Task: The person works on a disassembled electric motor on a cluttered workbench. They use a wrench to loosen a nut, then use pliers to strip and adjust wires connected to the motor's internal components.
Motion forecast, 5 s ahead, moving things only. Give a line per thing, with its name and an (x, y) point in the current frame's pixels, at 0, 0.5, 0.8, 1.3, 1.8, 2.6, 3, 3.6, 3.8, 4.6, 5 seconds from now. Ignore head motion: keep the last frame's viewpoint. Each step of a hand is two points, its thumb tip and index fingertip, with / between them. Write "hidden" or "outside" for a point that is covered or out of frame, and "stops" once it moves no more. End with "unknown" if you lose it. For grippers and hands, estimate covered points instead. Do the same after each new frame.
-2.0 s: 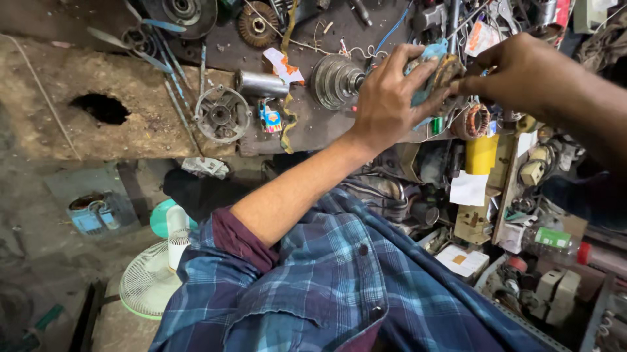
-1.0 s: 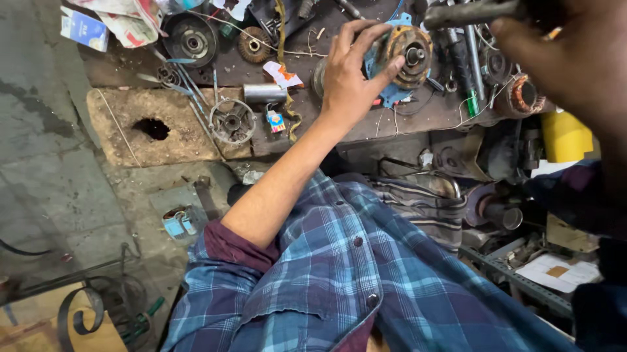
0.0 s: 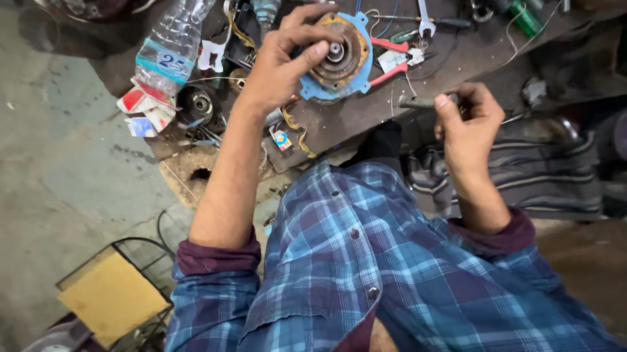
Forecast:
blue motor end cover with rusty flange and rotor: (333, 57) (337, 38) (337, 39) (341, 42) (337, 46) (302, 3) outside (291, 21) (289, 64) stops
metal socket wrench: (431, 103) (426, 142) (426, 136) (419, 132) (425, 109) (430, 13) outside (393, 33) (396, 63) (389, 61) (389, 61)
red-handled pliers: (394, 61) (394, 61) (394, 61) (394, 61) (394, 61) (394, 61) (394, 61) (394, 61) (394, 61) (394, 61) (356, 35)
left hand: (329, 52)/(339, 42) (329, 34)/(336, 18) (330, 29)/(332, 16) (332, 38)/(337, 23) (328, 46)/(336, 28) outside outside (242, 6)/outside (217, 93)/(208, 79) (313, 131)/(303, 130) (301, 128)/(293, 127)
right hand: (439, 96)/(447, 96) (426, 133)/(434, 134) (426, 127)/(435, 127) (413, 120)/(424, 118) (416, 93)/(428, 94) (422, 29)/(443, 34) (410, 12)/(428, 23) (398, 45)/(424, 48) (403, 75)/(424, 68) (443, 79)/(451, 63) (353, 40)/(352, 12)

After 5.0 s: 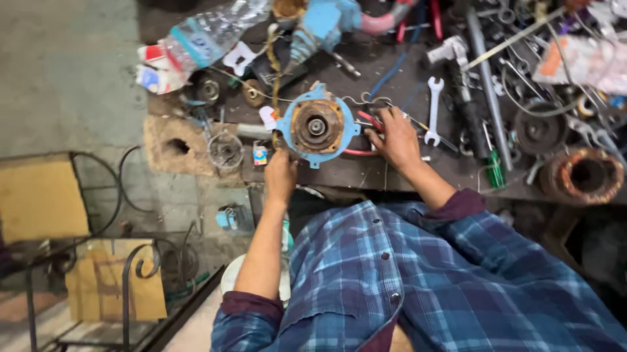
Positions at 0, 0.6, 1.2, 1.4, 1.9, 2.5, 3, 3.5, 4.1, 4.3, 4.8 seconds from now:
red-handled pliers: (368, 135) (398, 123) (508, 163) (451, 172) (441, 178) (428, 215) (421, 243) (425, 231) (387, 202) (385, 199) (395, 183)
left hand: (295, 162)/(289, 158) (281, 163)/(274, 160) (273, 163)/(276, 158) (277, 172)/(282, 166) (300, 180)/(305, 174) (305, 142)/(306, 137) (297, 159)/(302, 163) (308, 166)/(312, 164) (318, 164)/(323, 165) (323, 167)/(327, 167) (313, 167)/(317, 164)
right hand: (365, 129)/(374, 112) (400, 117)/(412, 122) (568, 170)/(525, 170) (529, 178)/(486, 174) (553, 241)/(510, 194) (387, 330)/(490, 255) outside/(477, 341) outside/(472, 297) (435, 288)/(435, 255) (410, 269)/(435, 246) (362, 253)/(462, 160)

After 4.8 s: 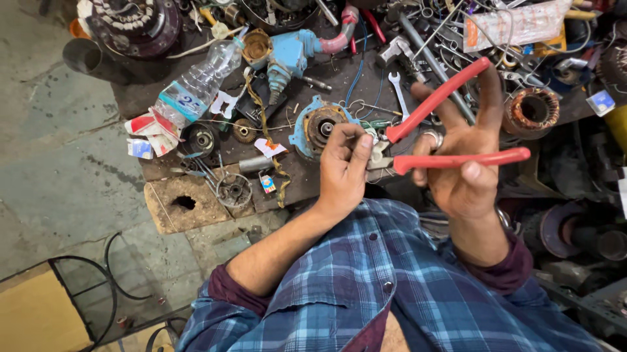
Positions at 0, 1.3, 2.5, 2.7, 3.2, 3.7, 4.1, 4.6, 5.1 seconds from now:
red-handled pliers: (426, 139) (456, 169) (447, 180) (443, 184) (449, 188) (443, 194) (437, 195) (451, 190) (454, 187)
left hand: (368, 139)/(367, 139) (363, 136)/(364, 138) (367, 142)/(367, 144) (367, 143)/(368, 144) (371, 146)/(373, 145) (372, 145)/(376, 144) (373, 146)/(378, 142) (376, 148)/(381, 144) (377, 149)/(383, 147)
right hand: (461, 161)/(496, 74) (455, 212)/(606, 168) (589, 159)/(476, 154) (582, 162)/(469, 158) (551, 211)/(467, 175) (564, 191)/(464, 179) (548, 193)/(462, 181) (540, 214)/(477, 182) (543, 213)/(474, 161)

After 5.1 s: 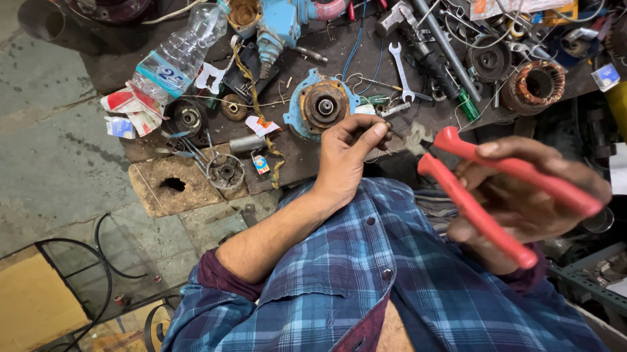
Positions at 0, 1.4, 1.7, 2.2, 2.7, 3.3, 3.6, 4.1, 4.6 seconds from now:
red-handled pliers: (463, 170) (434, 219) (469, 214) (491, 181) (485, 181) (463, 182) (453, 179) (456, 180) (452, 184)
left hand: (380, 128)/(386, 126) (391, 134)/(390, 139) (391, 138)/(390, 143) (388, 134)/(386, 137) (386, 129)/(388, 129) (384, 124)/(383, 130) (382, 123)/(380, 129) stops
right hand: (562, 199)/(487, 141) (385, 283)/(514, 274) (457, 314)/(615, 240) (533, 255)/outside (532, 246)/outside (498, 233)/(590, 194) (499, 244)/(581, 215) (520, 236)/(557, 170) (454, 236)/(525, 222)

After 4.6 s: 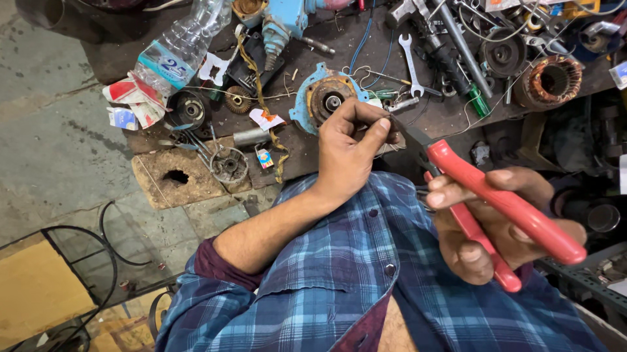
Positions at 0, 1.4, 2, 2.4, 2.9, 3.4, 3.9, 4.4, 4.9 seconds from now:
red-handled pliers: (460, 184) (449, 184) (487, 169) (482, 171) (486, 172) (458, 141) (438, 132) (392, 92) (367, 88)
left hand: (385, 120)/(383, 124) (381, 124)/(380, 128) (386, 132)/(385, 133) (387, 128)/(386, 130) (391, 129)/(391, 131) (368, 127)/(373, 131) (356, 121)/(363, 124) (326, 112)/(321, 98) (332, 109)/(324, 88)
right hand: (461, 237)/(538, 226) (515, 214)/(500, 135) (507, 236)/(621, 153) (501, 231)/(611, 170) (523, 233)/(591, 140) (548, 213)/(526, 95) (514, 192)/(511, 69) (430, 123)/(428, 27) (390, 119)/(394, 26)

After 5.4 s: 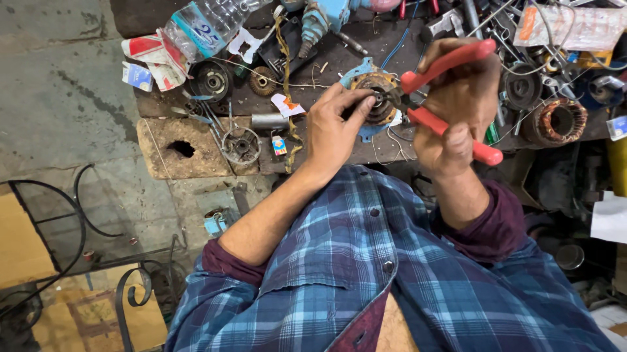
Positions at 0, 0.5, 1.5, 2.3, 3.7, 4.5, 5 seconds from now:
red-handled pliers: (433, 100) (421, 100) (415, 88) (416, 94) (415, 80) (412, 98) (430, 92)
left hand: (374, 102)/(370, 92) (371, 97)/(366, 91) (364, 91)/(359, 89) (366, 96)/(363, 90) (364, 94)/(360, 89) (366, 99)/(362, 95) (370, 106)/(367, 95)
right hand: (453, 134)/(460, 49) (448, 132)/(446, 48) (460, 112)/(434, 29) (441, 124)/(427, 47) (461, 100)/(423, 35) (442, 132)/(414, 57) (499, 124)/(442, 57)

